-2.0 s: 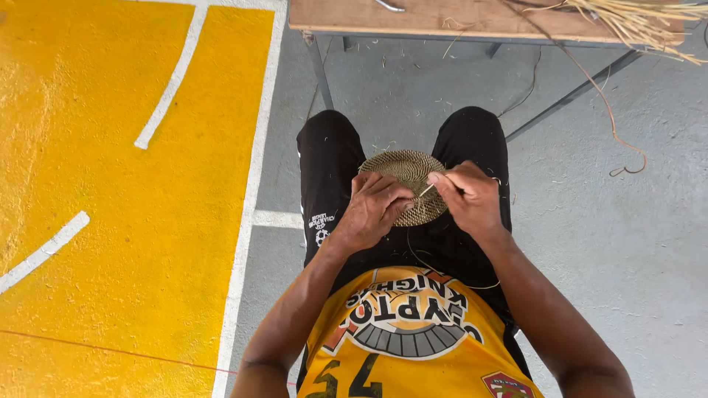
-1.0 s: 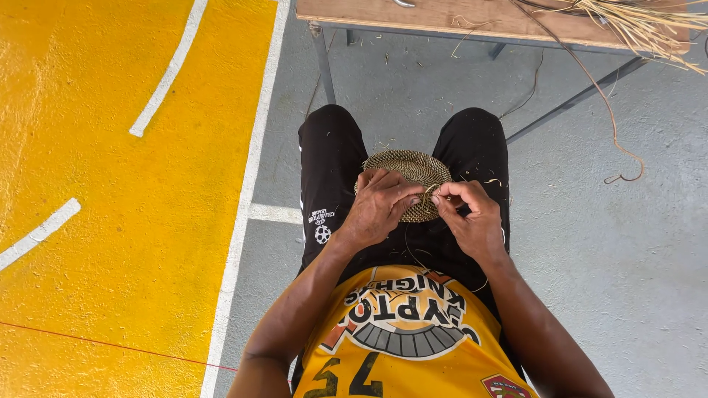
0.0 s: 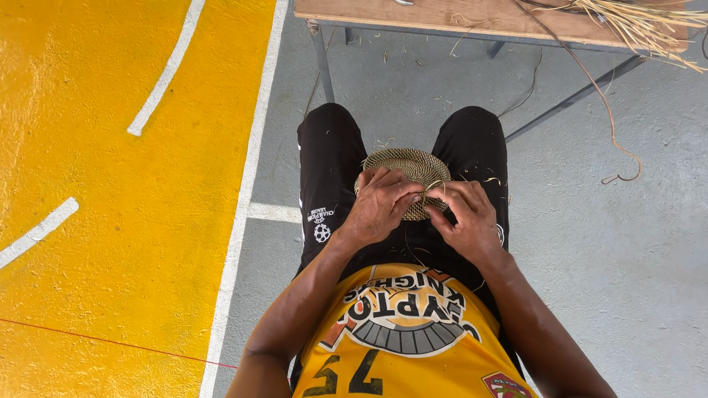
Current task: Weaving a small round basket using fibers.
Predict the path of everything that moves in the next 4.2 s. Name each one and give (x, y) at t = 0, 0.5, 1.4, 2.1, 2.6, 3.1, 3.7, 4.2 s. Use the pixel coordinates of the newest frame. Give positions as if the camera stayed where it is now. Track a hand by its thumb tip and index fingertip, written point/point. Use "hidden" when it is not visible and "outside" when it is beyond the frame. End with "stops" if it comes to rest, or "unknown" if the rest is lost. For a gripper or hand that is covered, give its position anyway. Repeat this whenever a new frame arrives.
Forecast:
left hand: (415, 197)/(422, 190) (416, 196)/(420, 190) (418, 204)/(416, 193) (418, 201)/(417, 191) (418, 202)/(419, 190) (413, 211)/(423, 202) (412, 207)/(413, 199) (413, 207)/(412, 204)
right hand: (427, 207)/(433, 192) (432, 197)/(432, 196) (447, 192)/(443, 182) (432, 199)/(434, 190) (426, 200)/(430, 193) (438, 197)/(431, 189) (431, 195)/(429, 182) (432, 172)/(449, 189)

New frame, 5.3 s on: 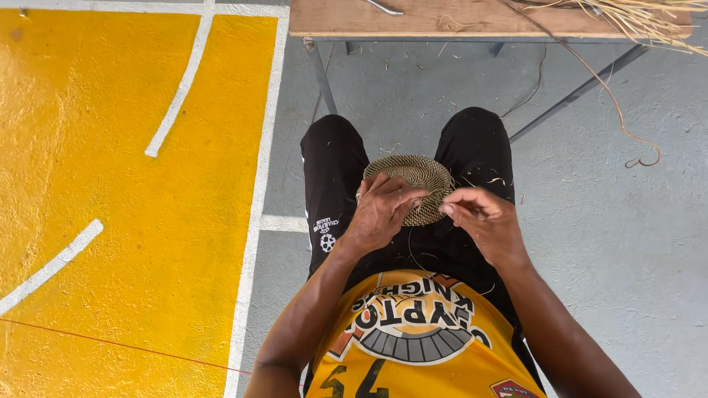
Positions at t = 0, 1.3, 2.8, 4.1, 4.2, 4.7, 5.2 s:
thin weaving fiber strand: (439, 205) (426, 201) (426, 199) (426, 204) (426, 204) (422, 209) (423, 202)
left hand: (416, 202)/(425, 194) (413, 204)/(423, 195) (410, 207)/(418, 200) (412, 208)/(421, 200) (414, 208)/(422, 200) (413, 210)/(421, 202) (408, 215)/(425, 212)
right hand: (447, 210)/(446, 200) (429, 205)/(436, 200) (435, 202)/(428, 193) (431, 207)/(430, 199) (429, 207)/(431, 199) (425, 217)/(428, 211) (435, 211)/(425, 206)

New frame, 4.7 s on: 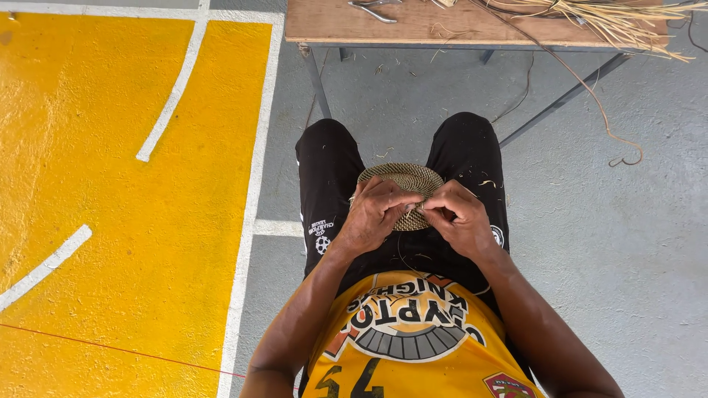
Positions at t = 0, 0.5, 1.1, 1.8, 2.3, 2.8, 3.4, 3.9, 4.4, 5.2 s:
thin weaving fiber strand: (420, 206) (421, 200) (429, 193) (421, 217) (428, 205) (425, 201) (425, 204) (432, 210) (428, 214) (424, 214)
left hand: (412, 207)/(419, 199) (406, 212)/(423, 209) (413, 212)/(413, 203) (414, 225)/(417, 216) (414, 215)/(419, 204) (416, 209)/(421, 198) (419, 214)/(425, 200) (417, 215)/(429, 205) (414, 216)/(426, 206) (409, 223)/(421, 212)
right hand: (423, 214)/(426, 208) (432, 208)/(423, 203) (439, 183)/(434, 180) (428, 222)/(426, 214) (434, 212)/(431, 201) (432, 207)/(429, 194) (432, 208)/(432, 200) (430, 214)/(440, 205) (426, 216)/(438, 217) (423, 223)/(425, 199)

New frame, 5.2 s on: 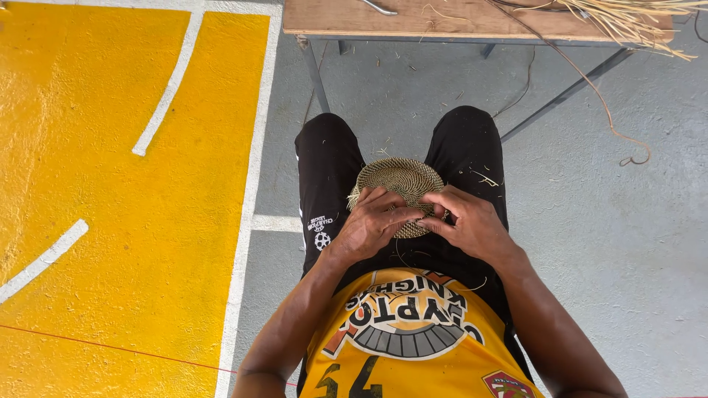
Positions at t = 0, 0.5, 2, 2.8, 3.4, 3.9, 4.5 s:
blue-handled tool: hidden hidden outside outside (440, 257) (441, 255) (441, 251)
left hand: (408, 224)/(421, 214) (409, 232)/(422, 222) (406, 244)/(404, 235) (407, 248)/(404, 237) (416, 217)/(412, 206) (420, 215)/(419, 206) (423, 219)/(422, 214)
right hand: (423, 225)/(425, 201) (431, 217)/(426, 217) (433, 114)/(425, 107) outside (437, 242)/(432, 229) (444, 235)/(430, 230) (447, 232)/(428, 231)

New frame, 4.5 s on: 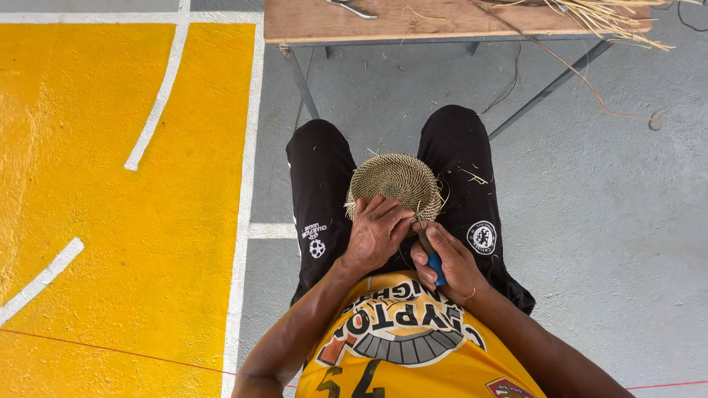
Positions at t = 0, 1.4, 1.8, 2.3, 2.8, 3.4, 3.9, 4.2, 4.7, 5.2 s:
small round woven basket: (395, 193) (387, 206) stops
blue-handled tool: (429, 251) hidden outside stops
tied bundle of straw fibers: (592, 11) (592, 11) (592, 11) outside outside outside outside outside outside outside
left hand: (410, 220)/(409, 215) (402, 247)/(403, 236) stops
right hand: (434, 232)/(416, 231) outside outside outside outside outside outside outside outside outside

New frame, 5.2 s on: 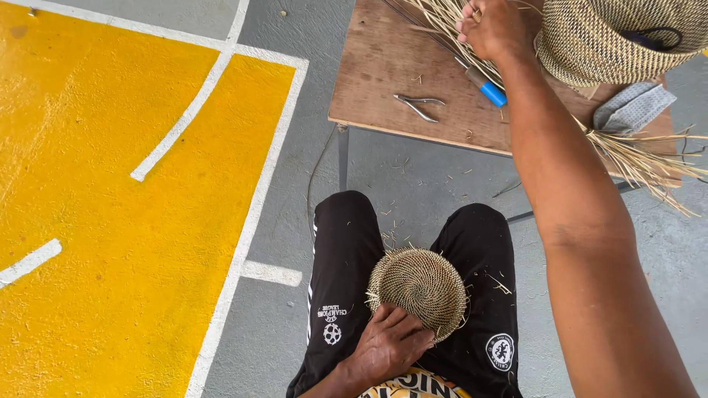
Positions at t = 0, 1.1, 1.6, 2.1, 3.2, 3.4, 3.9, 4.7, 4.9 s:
tied bundle of straw fibers: (520, 95) (543, 110) (537, 99) (553, 112) (554, 111) (552, 112) (538, 108) stops
right hand: (463, 21)/(466, 22) (486, 73)/(490, 67) (473, 56)/(478, 53) (510, 24)/(515, 33) (517, 75)/(516, 74) (529, 56)/(529, 56) (492, 51)/(511, 47) (514, 49)/(512, 53) (510, 54)/(510, 58)

